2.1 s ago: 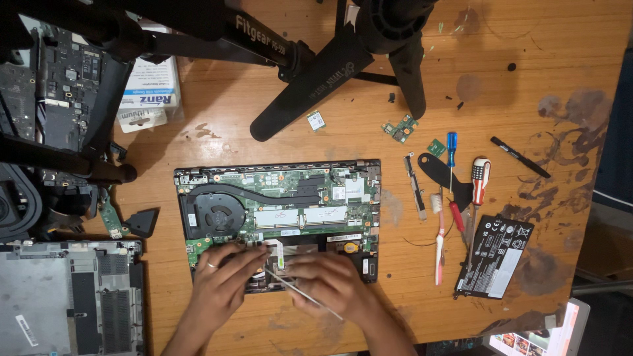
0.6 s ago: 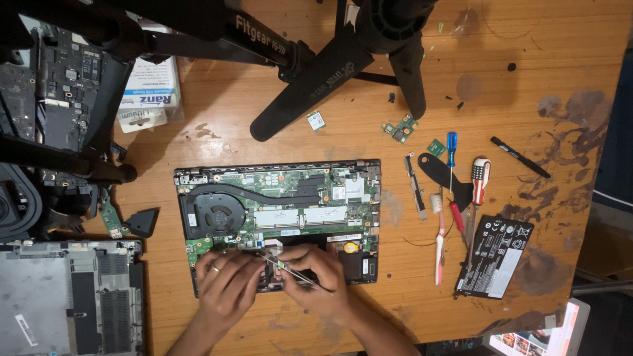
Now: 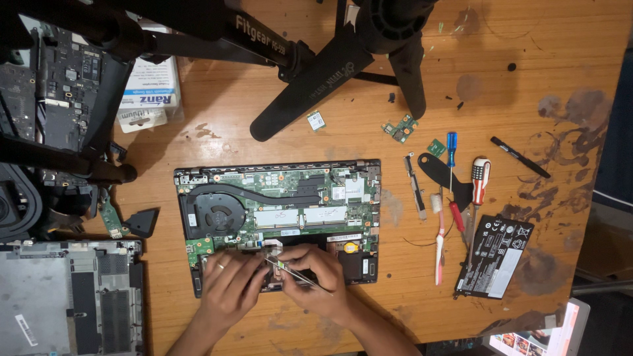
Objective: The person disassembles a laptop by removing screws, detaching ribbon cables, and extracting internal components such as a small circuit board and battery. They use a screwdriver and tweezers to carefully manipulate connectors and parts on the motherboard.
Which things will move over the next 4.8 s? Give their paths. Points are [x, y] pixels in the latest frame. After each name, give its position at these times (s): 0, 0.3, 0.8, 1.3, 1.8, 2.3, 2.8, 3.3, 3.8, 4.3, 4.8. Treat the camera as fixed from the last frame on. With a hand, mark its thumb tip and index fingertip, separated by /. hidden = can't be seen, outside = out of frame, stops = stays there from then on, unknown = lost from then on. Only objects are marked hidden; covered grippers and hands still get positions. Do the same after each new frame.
left hand: [266, 268]/[260, 255] [261, 265]/[259, 251] [260, 265]/[254, 249] [265, 268]/[260, 262] [266, 267]/[262, 263] [267, 269]/[260, 269] [263, 268]/[265, 256] [268, 267]/[266, 258] [268, 263]/[260, 256] [257, 268]/[257, 259] [256, 271]/[253, 263]

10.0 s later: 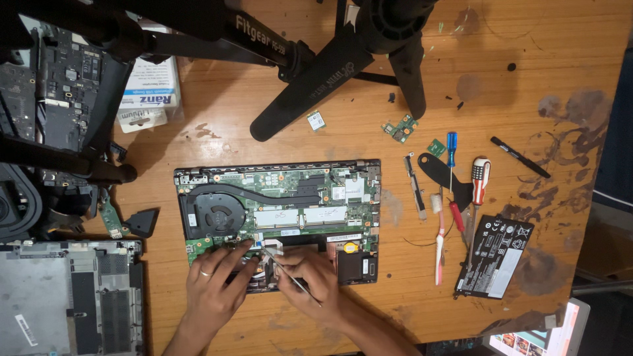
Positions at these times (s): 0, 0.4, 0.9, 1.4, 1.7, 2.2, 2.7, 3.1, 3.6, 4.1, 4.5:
metal tweezers: [293, 278] [293, 275] [290, 277] [291, 290] [290, 297] [302, 288] [304, 278] [323, 284] [356, 256] [317, 289] [303, 292]
left hand: [250, 269]/[253, 259] [251, 269]/[254, 259] [251, 269]/[254, 260] [250, 268]/[253, 260] [251, 269]/[254, 260] [250, 267]/[253, 260] [255, 267]/[249, 257] [198, 275]/[207, 269] [77, 280]/[122, 270] [189, 299]/[206, 299] [179, 326]/[199, 276]
right hand: [278, 271]/[292, 273] [282, 269]/[294, 271] [282, 272]/[289, 271] [278, 276]/[287, 274] [278, 277]/[292, 280] [289, 276]/[302, 282] [292, 271]/[301, 269] [307, 278]/[319, 276] [342, 258]/[347, 253] [308, 296]/[307, 299] [313, 273]/[312, 264]

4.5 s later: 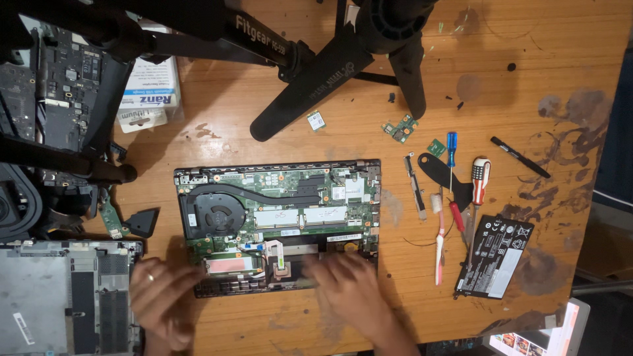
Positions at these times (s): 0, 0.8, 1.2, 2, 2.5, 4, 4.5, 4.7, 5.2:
metal tweezers: [303, 291] [280, 295] [320, 267] [398, 212] [384, 219] stops
red and white screwdriver: [479, 188] [479, 188] [479, 188] [479, 188] [478, 188] [184, 302] [163, 296] [176, 294] [172, 303]
left hand: [180, 325]/[200, 275] [98, 322]/[107, 275] [144, 355]/[135, 337] [205, 268]/[188, 254] [215, 261]/[181, 237] [193, 271]/[193, 243] [192, 259]/[189, 245] stops
right hand: [314, 273]/[313, 263] [291, 279]/[276, 258] [314, 251]/[307, 228] [401, 226]/[414, 209] [472, 212]/[486, 194] [171, 280]/[197, 264] [179, 260]/[182, 257] [179, 258]/[185, 257] [174, 267]/[185, 261]

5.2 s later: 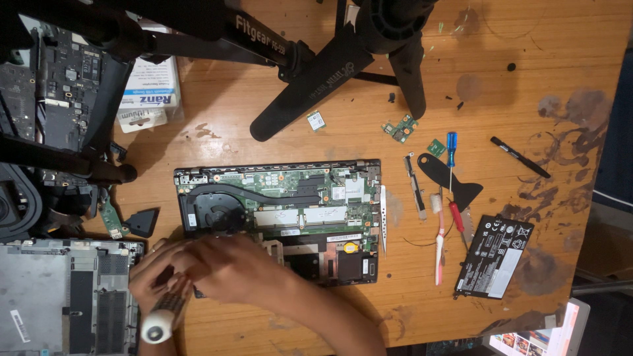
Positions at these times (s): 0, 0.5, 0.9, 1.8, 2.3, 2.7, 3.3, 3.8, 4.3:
red and white screwdriver: [171, 303] [151, 315] [145, 331] [155, 318] [165, 320] [165, 319] [159, 317] [151, 316] [151, 321]
left hand: [190, 260]/[185, 246] [201, 262]/[194, 251] [200, 259]/[194, 252] [198, 245]/[199, 246] [204, 259]/[202, 251] [206, 261]/[204, 255] [204, 259]/[197, 246] [200, 262]/[200, 251] [194, 260]/[191, 252]
right hand: [173, 267]/[184, 260] [167, 289]/[163, 279] [151, 333]/[159, 307] [211, 267]/[223, 254] [164, 303]/[179, 289] [168, 290]/[178, 290] [183, 279]/[172, 290] [186, 270]/[177, 283] [179, 272]/[170, 279]

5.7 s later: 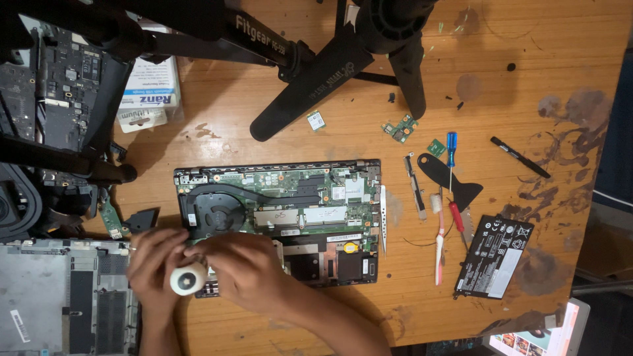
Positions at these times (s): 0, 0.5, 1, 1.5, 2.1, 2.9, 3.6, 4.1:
red and white screwdriver: [190, 274] [317, 232] [399, 206] [392, 211] [408, 185] [394, 181] stops
left hand: [179, 244]/[182, 237] [186, 253]/[190, 251] [256, 292]/[260, 282] [484, 284]/[478, 271] [391, 315]/[388, 309] [176, 259]/[173, 248] [198, 259]/[187, 260] [194, 261]/[185, 262]
right hand: [211, 251]/[202, 256] [228, 340]/[238, 321] [400, 242]/[399, 238] [394, 244]/[393, 240] [409, 223]/[412, 220] [373, 258]/[371, 253] [362, 255]/[360, 252] [366, 258]/[363, 254]

